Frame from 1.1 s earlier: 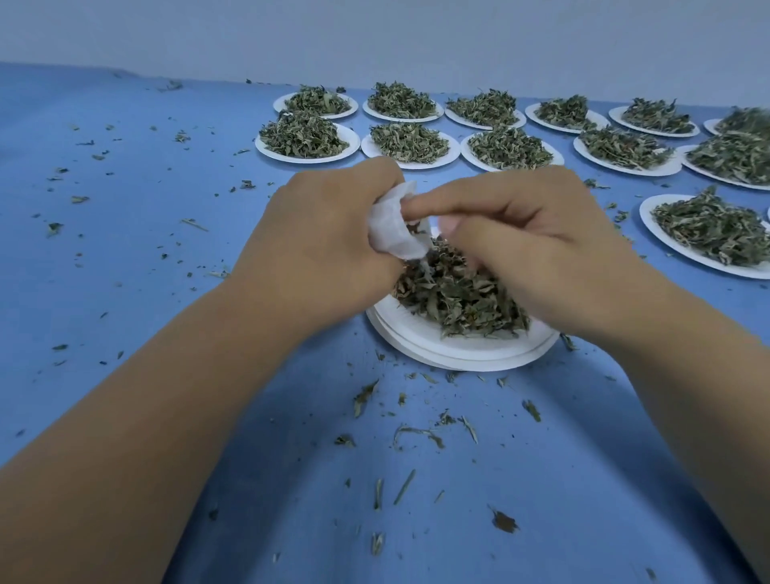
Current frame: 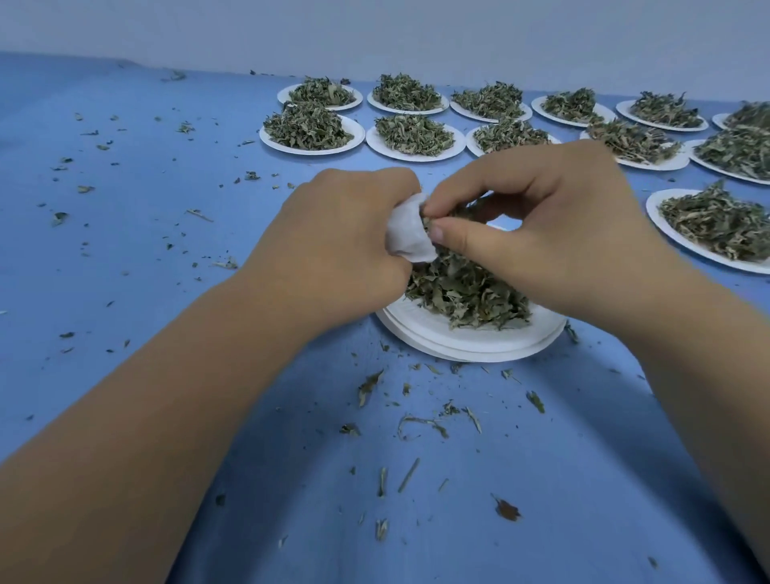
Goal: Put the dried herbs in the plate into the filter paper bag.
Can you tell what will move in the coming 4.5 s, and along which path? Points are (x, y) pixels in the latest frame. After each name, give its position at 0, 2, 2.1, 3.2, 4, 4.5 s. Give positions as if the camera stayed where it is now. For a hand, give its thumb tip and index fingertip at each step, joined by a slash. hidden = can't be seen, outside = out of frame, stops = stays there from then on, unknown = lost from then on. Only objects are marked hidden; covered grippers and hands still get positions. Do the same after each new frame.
white filter paper bag: (409, 230) hidden (304, 175) (407, 230) stops
bunch of dried herbs: (467, 287) (465, 267) (464, 267) (456, 271) (456, 279) (445, 276)
right hand: (437, 225)/(430, 215) (466, 246)/(456, 228) (465, 245)/(456, 223) (447, 240)/(428, 220) (439, 249)/(424, 231) (444, 241)/(410, 215)

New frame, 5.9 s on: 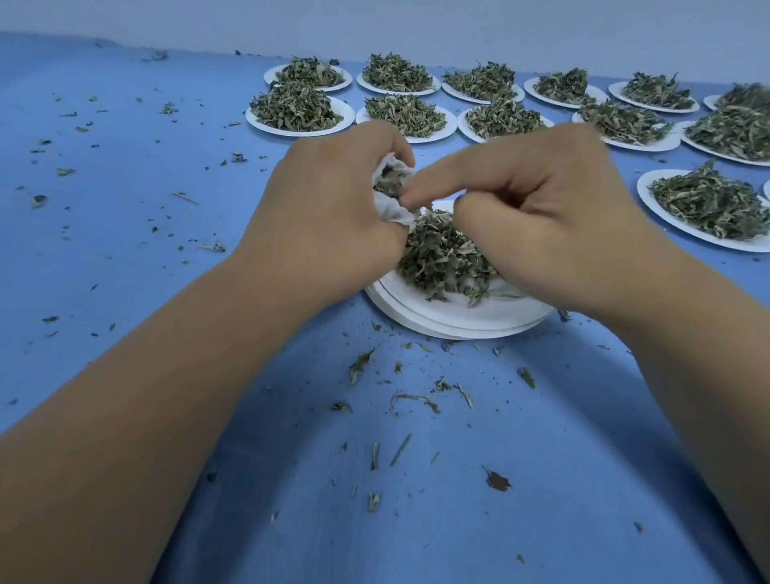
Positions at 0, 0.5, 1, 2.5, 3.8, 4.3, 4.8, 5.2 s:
white filter paper bag: (391, 193) (398, 199) (396, 186) (400, 188) (394, 198) (390, 191) (370, 164) (350, 144)
left hand: (397, 212)/(413, 164) (405, 213)/(425, 156) (397, 201)/(415, 142) (403, 196)/(422, 162) (417, 208)/(411, 94) (399, 204)/(382, 201) (403, 180)/(394, 169) (387, 156)/(379, 107)
right hand: (470, 203)/(408, 203) (456, 236)/(411, 245) (439, 191)/(424, 186) (419, 188)/(426, 163) (434, 203)/(420, 107) (468, 163)/(468, 136) (390, 171)/(376, 149) (451, 172)/(451, 175)

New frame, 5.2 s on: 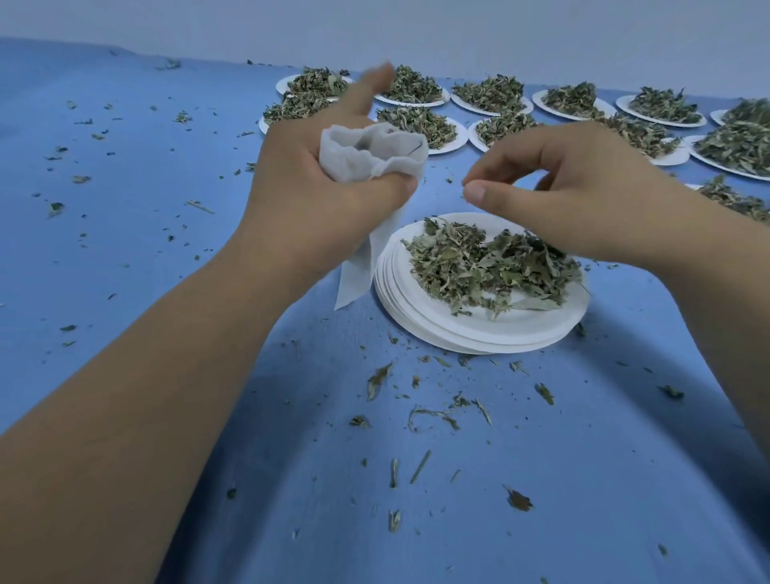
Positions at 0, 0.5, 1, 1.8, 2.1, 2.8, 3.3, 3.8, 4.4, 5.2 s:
white filter paper bag: (372, 159) (393, 192) (403, 204) (421, 227) (429, 229) (437, 236) (451, 245) (453, 195) (426, 188) (428, 167)
bunch of dried herbs: (491, 265) (455, 256) (463, 252) (477, 215) (470, 215) (449, 244) (501, 273) stops
left hand: (409, 171)/(400, 123) (398, 201)/(377, 215) (409, 226)/(428, 183) (411, 252)/(407, 229) (422, 256)/(407, 237) (427, 259)/(420, 239) (440, 264)/(461, 240) (453, 239)/(466, 189) (362, 164)/(397, 151) (410, 164)/(408, 191)
right hand: (470, 188)/(469, 191) (463, 264)/(449, 235) (460, 265)/(444, 240) (454, 240)/(464, 204) (450, 240)/(460, 217) (455, 232)/(477, 215) (445, 250)/(416, 182) (422, 229)/(415, 172) (432, 175)/(427, 166) (442, 166)/(434, 150)

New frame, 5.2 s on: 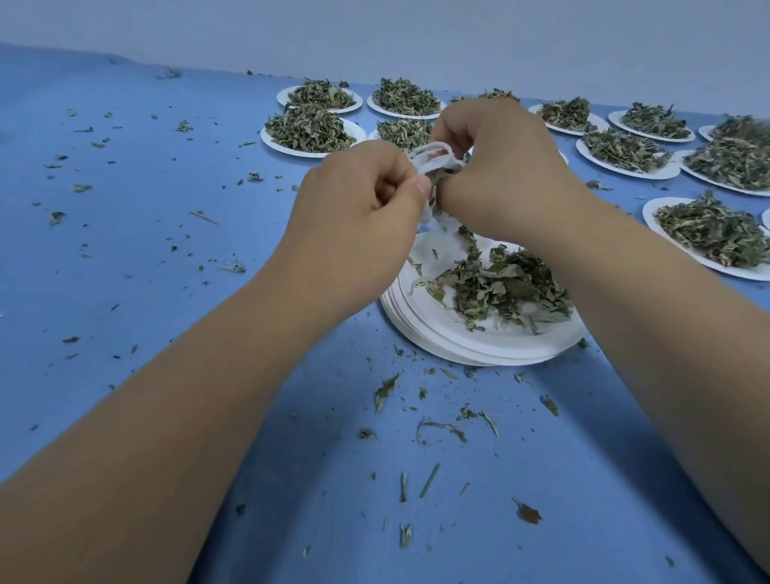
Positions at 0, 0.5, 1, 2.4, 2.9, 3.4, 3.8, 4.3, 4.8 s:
white filter paper bag: (433, 181) (414, 181) (432, 188) (390, 188) (407, 190) (397, 173) (403, 199) stops
bunch of dried herbs: (503, 285) (503, 285) (503, 285) (503, 285) (503, 285) (503, 285) (465, 276) (441, 289) (444, 309)
left hand: (417, 178)/(415, 205) (388, 171)/(383, 204) (416, 192)/(414, 217) (390, 223)/(375, 163) (393, 218)/(380, 204) (378, 214)/(363, 184) (387, 233)/(370, 221) stops
right hand: (446, 180)/(438, 164) (422, 194)/(415, 143) (420, 178)/(417, 157) (402, 158)/(408, 143) (425, 166)/(426, 135) (464, 242)/(454, 221) (437, 288)/(427, 255) (406, 296)/(396, 280) (404, 322)/(401, 295)

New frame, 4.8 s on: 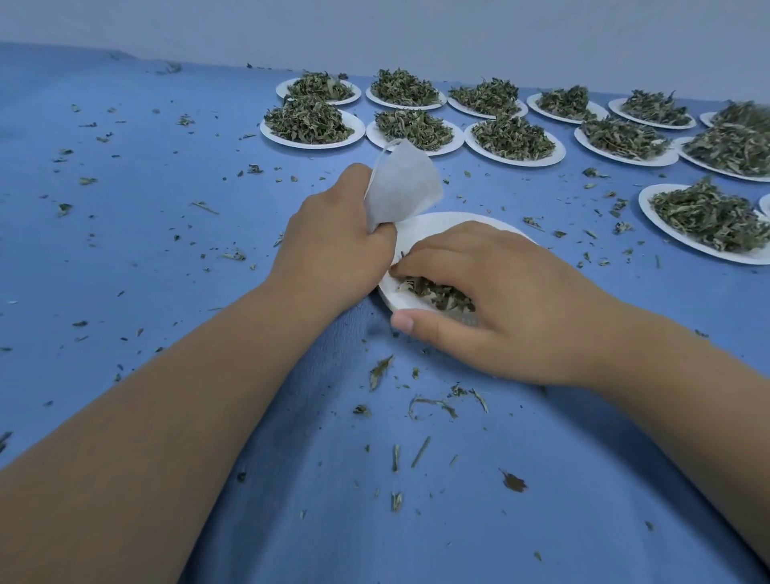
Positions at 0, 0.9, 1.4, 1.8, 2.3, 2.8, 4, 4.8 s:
white filter paper bag: (401, 187) (409, 192) (411, 204) (431, 213) (438, 221) (432, 223) (426, 207) (420, 227)
bunch of dried herbs: (436, 291) (494, 162) (478, 212) (486, 239) (487, 251) (488, 277) (488, 277) (485, 260)
left hand: (378, 216)/(367, 209) (382, 223)/(389, 192) (386, 231)/(391, 191) (392, 236)/(384, 210) (396, 238)/(391, 213) (426, 245)/(423, 197) (432, 230)/(412, 212) (389, 246)/(406, 223)
right hand: (397, 304)/(396, 279) (447, 146)/(470, 188) (428, 207)/(427, 183) (464, 208)/(454, 185) (488, 231)/(470, 200) (460, 229)/(449, 216) (448, 199)/(439, 220) (453, 279)/(438, 265)

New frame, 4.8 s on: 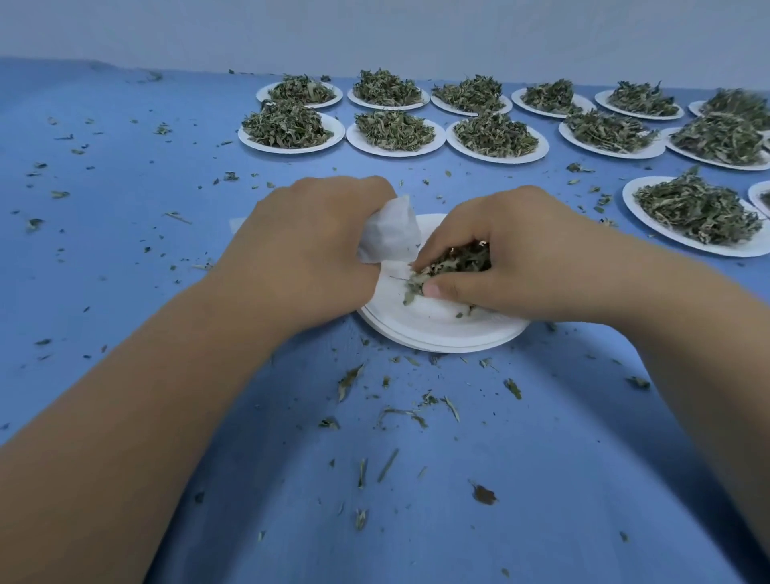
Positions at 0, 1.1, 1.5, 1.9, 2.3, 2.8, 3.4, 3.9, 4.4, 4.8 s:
white filter paper bag: (390, 231) (403, 234) (390, 228) (399, 237) (385, 231) (402, 242) (410, 251) (379, 219) stops
bunch of dried herbs: (455, 264) (443, 215) (426, 232) (429, 216) (414, 240) hidden hidden hidden hidden hidden
left hand: (360, 251)/(375, 228) (390, 258)/(381, 229) (382, 248)/(380, 220) (391, 259)/(385, 232) (393, 249)/(388, 220) (402, 256)/(408, 244) (417, 261)/(426, 231) (394, 252)/(388, 188) (379, 248)/(377, 207) (369, 248)/(372, 203)
right hand: (424, 284)/(409, 270) (421, 242)/(431, 207) (418, 248)/(387, 228) (419, 240)/(429, 214) (419, 262)/(372, 236) (415, 237)/(436, 214) (395, 239)/(400, 206) (483, 307)/(459, 278) (435, 255)/(422, 239) (414, 329)/(413, 327)

